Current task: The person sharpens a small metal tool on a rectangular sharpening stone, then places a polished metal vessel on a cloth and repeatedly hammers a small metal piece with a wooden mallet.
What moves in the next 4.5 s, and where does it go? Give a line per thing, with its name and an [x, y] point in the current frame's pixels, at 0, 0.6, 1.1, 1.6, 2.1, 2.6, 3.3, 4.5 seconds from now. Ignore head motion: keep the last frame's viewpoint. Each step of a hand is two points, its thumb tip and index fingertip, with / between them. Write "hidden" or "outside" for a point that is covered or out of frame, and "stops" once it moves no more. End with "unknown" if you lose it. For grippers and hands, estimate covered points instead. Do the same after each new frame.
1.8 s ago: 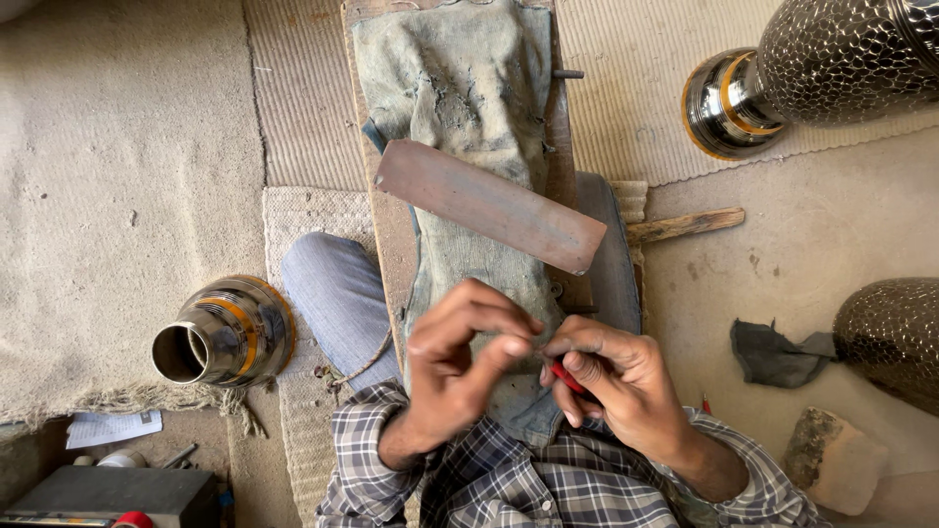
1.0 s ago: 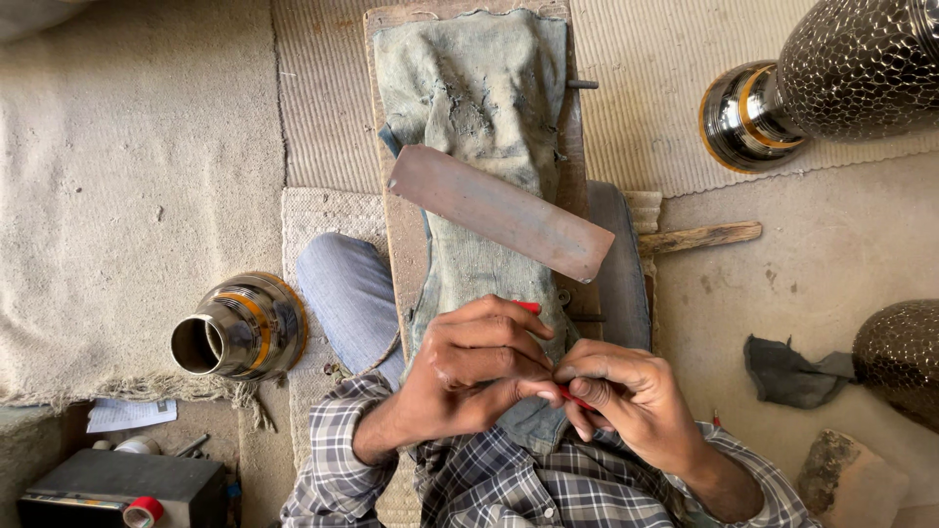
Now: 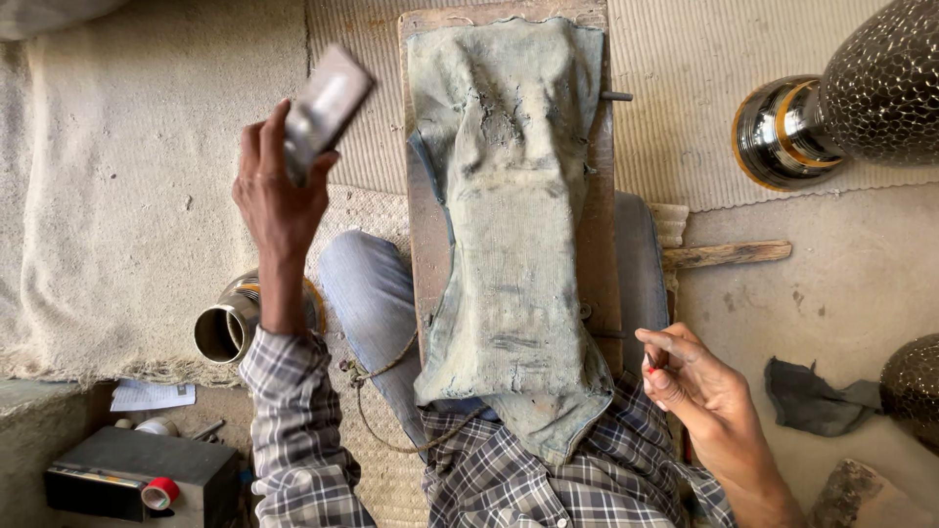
rectangular sharpening stone: [323, 111] [315, 145] [324, 148] stops
polished metal vessel with orange bands: [239, 318] [239, 318] [264, 323] [236, 273] [538, 192] [510, 179] stops
small metal chisel with red tape: [651, 361] [652, 352] [654, 339] [658, 346] [662, 354] [674, 326] hidden hidden
worn grey-green cloth: [511, 235] [511, 235] [511, 235] [511, 235] [511, 235] [511, 235] [511, 235] [525, 369]
left hand: [344, 141]/[288, 88] [322, 144]/[294, 101] [253, 303]/[247, 322] [176, 270]/[177, 273] [532, 193]/[532, 169] [420, 236]/[408, 197] [504, 381]/[453, 305] [483, 403]/[462, 343]
right hand: [652, 378]/[639, 337] [649, 365]/[639, 327] [650, 354]/[639, 318] [656, 358]/[646, 322] [661, 366]/[651, 330] [664, 334]/[668, 295] [602, 358]/[618, 315] [600, 361]/[595, 353]

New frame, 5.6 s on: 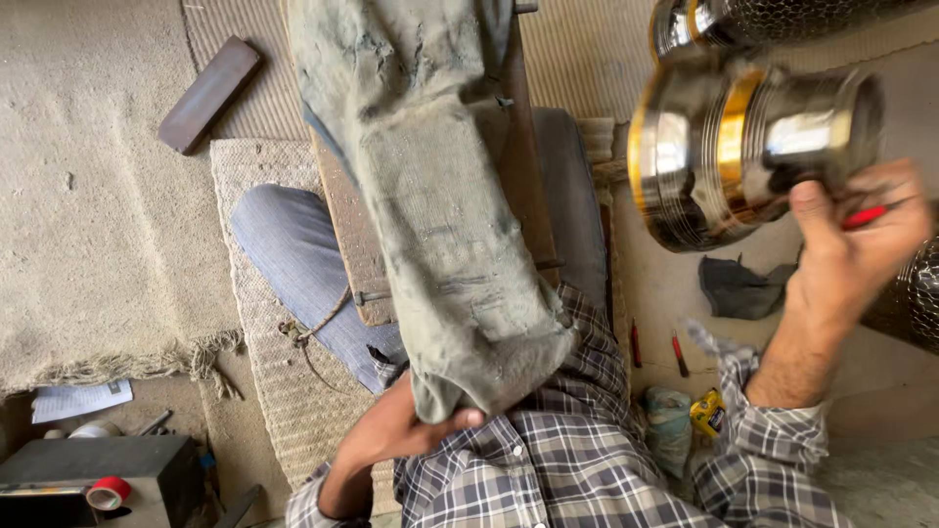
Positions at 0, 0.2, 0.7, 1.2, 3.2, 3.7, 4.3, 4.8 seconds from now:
polished metal vessel with orange bands: [748, 147] [715, 237] [689, 238] stops
small metal chisel with red tape: [866, 216] [770, 245] [663, 246] [506, 248] hidden hidden [485, 165] hidden
worn grey-green cloth: [437, 198] [436, 212] [441, 119] [445, 19] hidden hidden [440, 28] [476, 205]
rough grey stone block: hidden hidden [428, 221] [477, 216] [765, 164] stops
beige stone block with dark patch: [798, 388] [798, 388] [798, 388] [798, 388] [771, 382] [629, 308] [465, 247] hidden
left hand: [475, 423]/[475, 388] [466, 391]/[476, 375] unknown
right hand: [784, 184]/[830, 190] [727, 211]/[753, 221] [562, 237]/[476, 295] [488, 290]/[450, 346] [734, 382]/[813, 334] [653, 319]/[594, 310] [466, 243]/[419, 323] [565, 427]/[513, 414]

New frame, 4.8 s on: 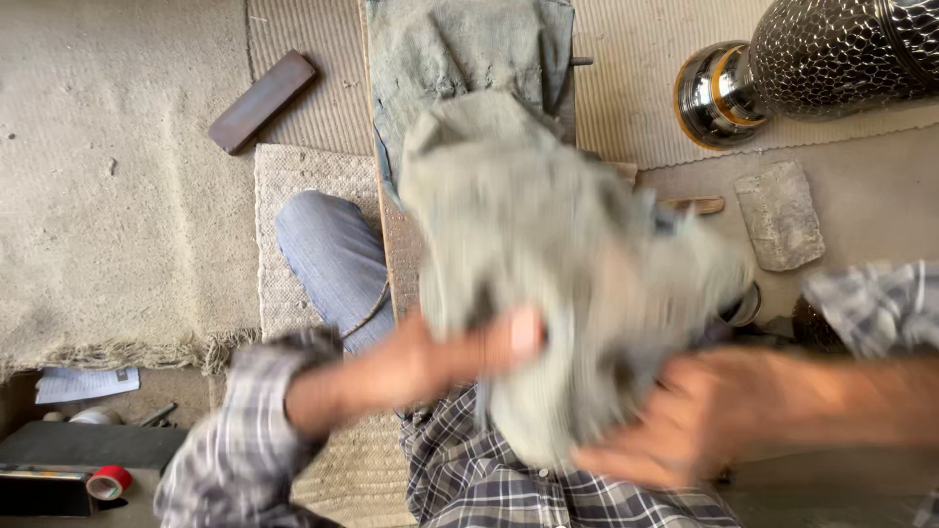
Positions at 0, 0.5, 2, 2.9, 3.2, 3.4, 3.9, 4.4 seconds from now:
polished metal vessel with orange bands: [741, 302] [698, 288] [497, 206] [507, 200] stops
small metal chisel with red tape: hidden hidden hidden hidden [779, 248] [726, 165] [644, 161] hidden
worn grey-green cloth: [528, 235] [495, 337] stops
thin braided rope: [367, 315] [367, 315] [336, 343] [506, 411] [560, 238] [518, 206] [502, 219] [505, 223]
left hand: [512, 335]/[546, 261] [388, 398]/[386, 374] [393, 376]/[390, 363] [398, 435]/[389, 421] [338, 216]/[311, 227] [316, 81]/[314, 84] [365, 133]/[366, 103] [296, 232]/[280, 216]
right hand: [595, 445]/[550, 428] [691, 295]/[724, 290] [522, 192]/[524, 171] [583, 413]/[583, 401] [735, 219]/[726, 214] [677, 149]/[679, 139] [598, 139]/[606, 128] [614, 153]/[603, 125]

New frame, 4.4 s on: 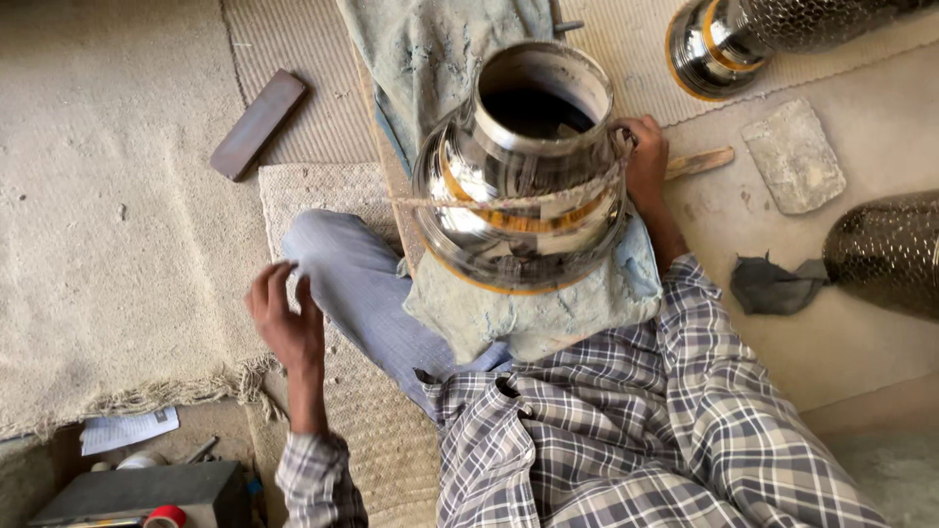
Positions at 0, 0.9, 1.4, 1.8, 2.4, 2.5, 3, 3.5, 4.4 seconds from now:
small metal chisel with red tape: hidden hidden hidden hidden hidden hidden [693, 221] [654, 183] [689, 237]
thin braided rope: [516, 202] [552, 188] [529, 209] [529, 209] [529, 209] [529, 209] [529, 209] [546, 196] [519, 205]
left hand: [309, 247]/[291, 233] [502, 207]/[500, 188] [314, 233]/[300, 225] [416, 330]/[354, 306] [404, 319]/[340, 305] [400, 321]/[336, 308] [315, 335]/[308, 322] [506, 206]/[497, 194] [529, 282]/[538, 273]
right hand: [613, 119]/[598, 93] [641, 130]/[632, 125] [654, 154]/[665, 144] [634, 238]/[653, 206] [637, 229]/[653, 210] [637, 230]/[654, 212] [663, 203]/[670, 193] [608, 176]/[615, 149] [698, 263]/[658, 217]

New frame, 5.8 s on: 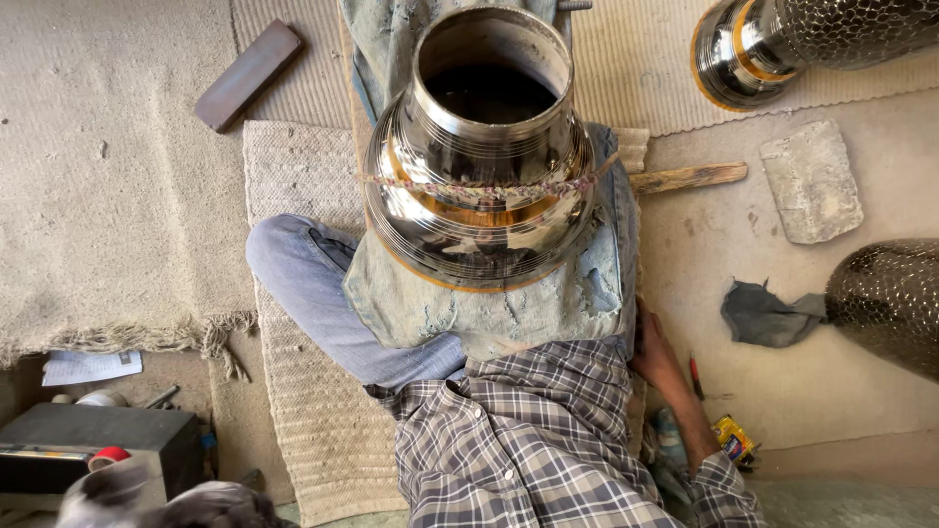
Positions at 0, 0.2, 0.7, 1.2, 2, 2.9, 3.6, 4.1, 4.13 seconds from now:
small metal chisel with red tape: hidden hidden [478, 263] [515, 209] [528, 200] [535, 194] [552, 189] [517, 185] [514, 185]
dark wooden mallet bar: hidden hidden [796, 218] [804, 159] [807, 123] [816, 106] [746, 112] [704, 126] [698, 123]
left hand: outside/[3, 524] [122, 442]/[90, 422] [468, 263]/[462, 234] [527, 230]/[514, 185] [540, 219]/[527, 154] [528, 217]/[536, 159] [539, 218]/[563, 151] [520, 214]/[518, 140] [519, 214]/[514, 142]
right hand: [609, 344]/[631, 276] [622, 347]/[638, 280] [721, 308]/[751, 267] [749, 294]/[766, 215] [745, 215]/[750, 177] [751, 193]/[774, 144] [768, 216]/[804, 91] [755, 191]/[798, 82] [759, 186]/[797, 79]

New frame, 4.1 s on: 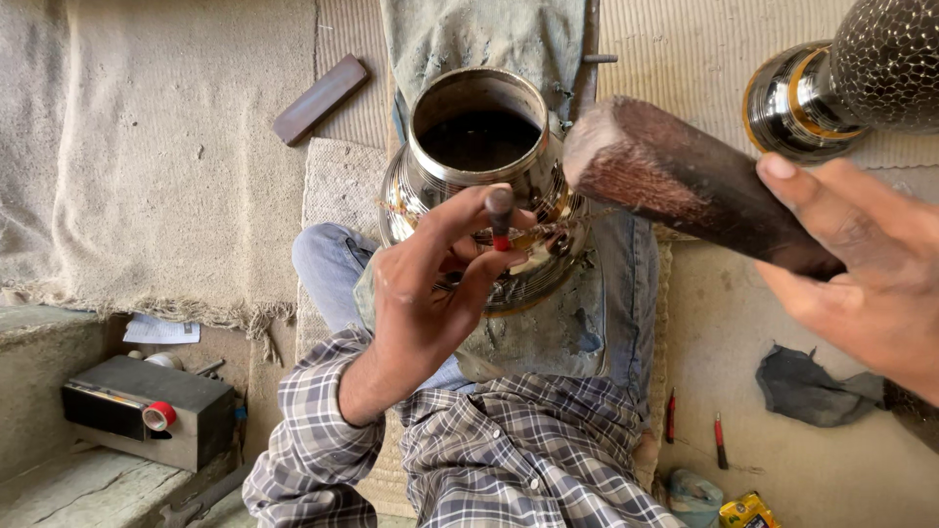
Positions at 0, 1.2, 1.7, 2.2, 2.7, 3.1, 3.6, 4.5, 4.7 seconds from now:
small metal chisel with red tape: [500, 224] [472, 234] [518, 230] [523, 229] [553, 240] [582, 257] [592, 292] [491, 243] [500, 265]
dark wooden mallet bar: [697, 183] [650, 129] [677, 151] [843, 138] [741, 171] [778, 200] [707, 273] [754, 117] [615, 199]
left hand: [507, 250]/[497, 189] [499, 252]/[467, 209] [520, 251]/[519, 194] [525, 257]/[528, 193] [520, 259]/[556, 208] [555, 288]/[589, 226] [570, 302]/[640, 260] [514, 262]/[484, 211] [507, 264]/[484, 226]
right hand: [766, 250]/[780, 154] [753, 189]/[716, 82] [719, 222]/[733, 122] [767, 218]/[784, 220] [746, 262]/[756, 177] [725, 278]/[770, 208] [759, 297]/[785, 273] [765, 199]/[770, 158] [761, 207]/[719, 146]

